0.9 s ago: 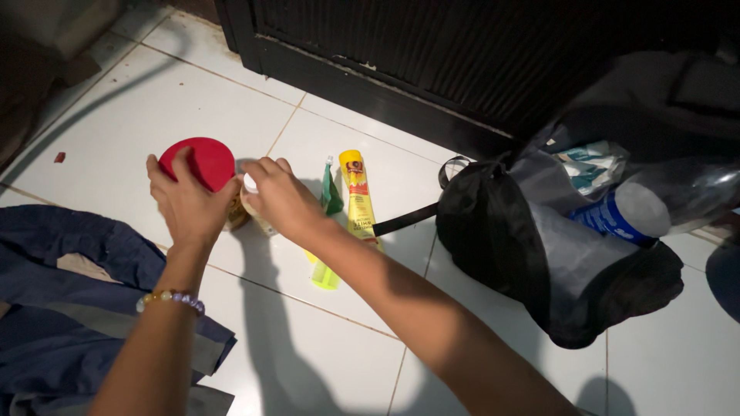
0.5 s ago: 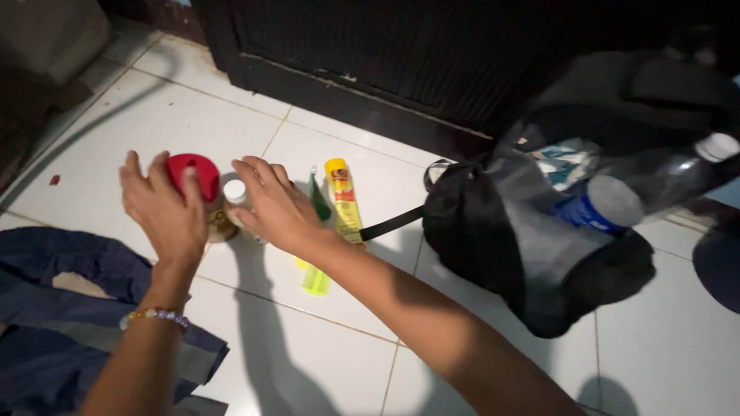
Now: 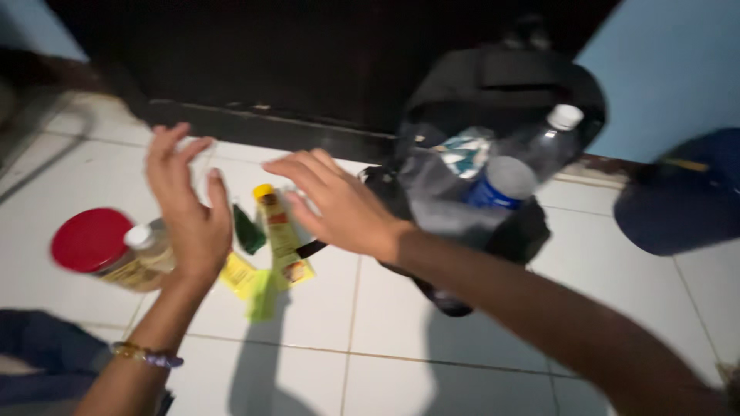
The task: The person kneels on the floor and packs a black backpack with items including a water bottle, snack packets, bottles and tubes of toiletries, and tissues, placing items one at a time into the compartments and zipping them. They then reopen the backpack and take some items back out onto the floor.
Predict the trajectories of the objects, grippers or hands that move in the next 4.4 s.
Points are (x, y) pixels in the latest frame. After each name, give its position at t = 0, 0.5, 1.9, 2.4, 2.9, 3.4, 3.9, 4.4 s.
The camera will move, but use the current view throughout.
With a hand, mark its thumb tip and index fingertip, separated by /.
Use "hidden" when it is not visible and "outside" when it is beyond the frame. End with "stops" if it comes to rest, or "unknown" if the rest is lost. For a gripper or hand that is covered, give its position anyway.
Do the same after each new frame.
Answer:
large clear plastic bottle with blue label: (517, 171) (522, 163) (208, 230) (170, 261) (164, 263) (156, 262) (149, 274) hidden
left hand: (213, 174)/(209, 145) (470, 184)/(476, 154) (244, 235)/(145, 175) (194, 264)/(100, 228) (191, 270)/(88, 227) (182, 270)/(69, 230) (179, 274)/(26, 241) unknown
right hand: (293, 201)/(271, 170) (563, 117)/(600, 93) (278, 256)/(273, 190) (263, 296)/(246, 237) (269, 289)/(256, 233) (282, 282)/(270, 229) (291, 276)/(282, 221) (349, 227)/(336, 176)

